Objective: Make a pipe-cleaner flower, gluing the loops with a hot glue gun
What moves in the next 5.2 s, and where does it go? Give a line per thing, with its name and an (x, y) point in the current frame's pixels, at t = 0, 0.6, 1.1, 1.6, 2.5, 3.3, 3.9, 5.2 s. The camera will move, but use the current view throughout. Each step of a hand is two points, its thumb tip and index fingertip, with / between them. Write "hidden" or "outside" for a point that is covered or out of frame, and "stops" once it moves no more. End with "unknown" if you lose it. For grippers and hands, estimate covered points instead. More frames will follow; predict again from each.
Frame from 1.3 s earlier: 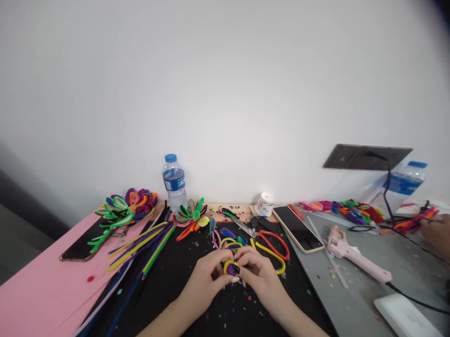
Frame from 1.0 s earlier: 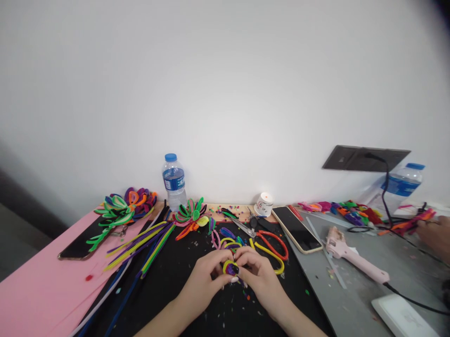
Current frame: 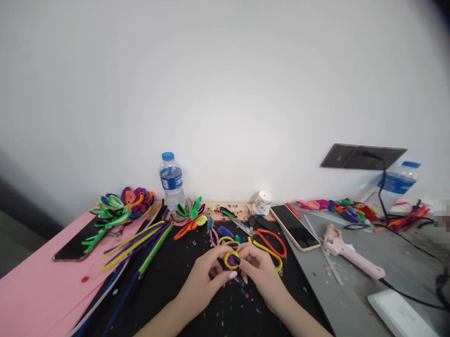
yellow and purple pipe-cleaner coil: (231, 260) (218, 246) (217, 245) (220, 247) (224, 255) (227, 258) stops
pink hot glue gun: (348, 253) (348, 253) hidden hidden (269, 252) (267, 255) stops
left hand: (234, 273)/(236, 255) (217, 245)/(218, 240) (216, 243)/(218, 239) (219, 245)/(219, 240) (224, 251)/(224, 246) (227, 255)/(228, 250) stops
right hand: (235, 259)/(238, 266) (294, 234)/(292, 234) unknown

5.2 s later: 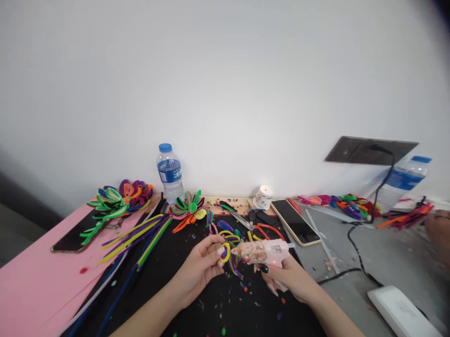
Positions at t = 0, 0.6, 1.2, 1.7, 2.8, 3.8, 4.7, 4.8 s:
right hand: (259, 265)/(258, 268) (259, 265)/(258, 266) (257, 269)/(258, 268) (257, 267)/(259, 268) (258, 263)/(268, 279) (257, 266)/(254, 267) (257, 268)/(249, 258) (257, 267)/(249, 259)

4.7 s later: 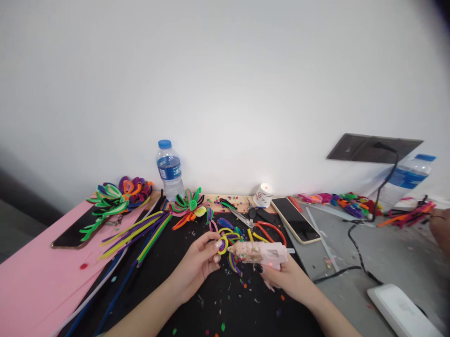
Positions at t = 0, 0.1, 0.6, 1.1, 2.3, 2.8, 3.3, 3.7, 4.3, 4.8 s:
yellow and purple pipe-cleaner coil: (222, 245) (222, 245) (222, 247) (224, 250) (226, 255) (225, 255) (219, 245) (211, 241) (208, 228) (209, 228)
pink hot glue gun: (266, 255) (266, 255) (268, 252) (267, 250) (268, 249) (288, 224) (339, 235) (340, 239) (329, 247) (329, 247)
left hand: (223, 242)/(221, 239) (223, 243)/(221, 240) (224, 244)/(221, 242) (225, 246)/(221, 245) (227, 250)/(223, 250) (226, 250)/(223, 250) (218, 243)/(217, 239) (211, 240)/(211, 234) (205, 230)/(203, 225) (208, 231)/(205, 225)
right hand: (256, 265)/(248, 255) (256, 265)/(249, 256) (256, 265)/(260, 268) (257, 261)/(263, 268) (257, 260)/(264, 269) (281, 234)/(278, 226) (338, 240)/(341, 232) (342, 243)/(343, 238) (186, 282)/(171, 289) (132, 261)/(131, 265)

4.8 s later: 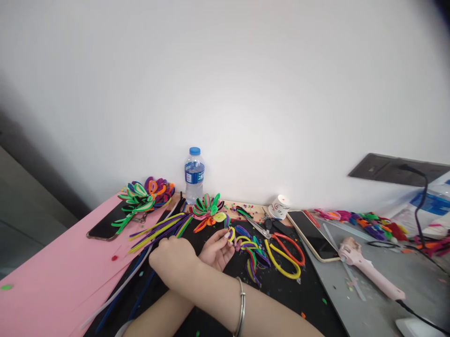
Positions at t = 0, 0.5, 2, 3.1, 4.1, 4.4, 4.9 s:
yellow and purple pipe-cleaner coil: (231, 235) (232, 236) hidden (243, 248) (235, 239) stops
green pipe cleaner: (182, 230) (182, 228) (236, 257) (272, 252) (264, 244) (262, 232) (251, 235)
left hand: (229, 237)/(227, 231) (230, 237)/(228, 232) (235, 238)/(232, 230) (244, 248)/(241, 244) (232, 240)/(232, 234) stops
right hand: (160, 259)/(159, 263) (166, 256)/(157, 249) (233, 222)/(223, 212) (281, 230)/(277, 229) (267, 249)/(260, 232) (270, 246)/(262, 225) (265, 245)/(254, 239)

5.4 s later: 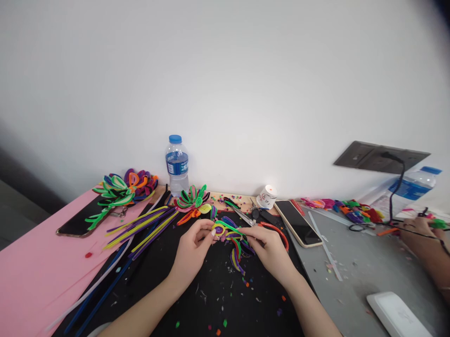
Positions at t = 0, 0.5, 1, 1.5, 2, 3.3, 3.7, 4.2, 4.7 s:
green pipe cleaner: (231, 228) (231, 230) (231, 230) (232, 234) (232, 234) (227, 235) (226, 237) stops
right hand: (248, 236)/(236, 231) (248, 235)/(235, 232) (248, 237)/(235, 233) (249, 239)/(235, 235) (249, 239)/(236, 237) (241, 245)/(230, 243) (237, 247)/(225, 244) (232, 249)/(220, 246) (233, 249)/(220, 246)

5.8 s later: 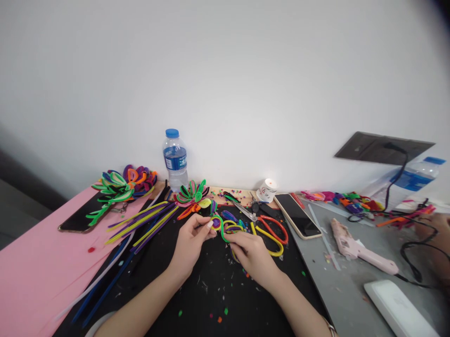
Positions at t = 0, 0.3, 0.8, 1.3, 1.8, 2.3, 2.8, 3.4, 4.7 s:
yellow and purple pipe-cleaner coil: (216, 224) (216, 224) (221, 228) (223, 230) stops
green pipe cleaner: (223, 233) (223, 233) (231, 251) (228, 252) stops
left hand: (213, 224)/(211, 223) (213, 224)/(211, 223) (219, 227)/(216, 228) (221, 230)/(218, 231) stops
right hand: (232, 244)/(220, 239) (232, 245)/(222, 239) (232, 242)/(228, 248) (231, 244)/(229, 252) stops

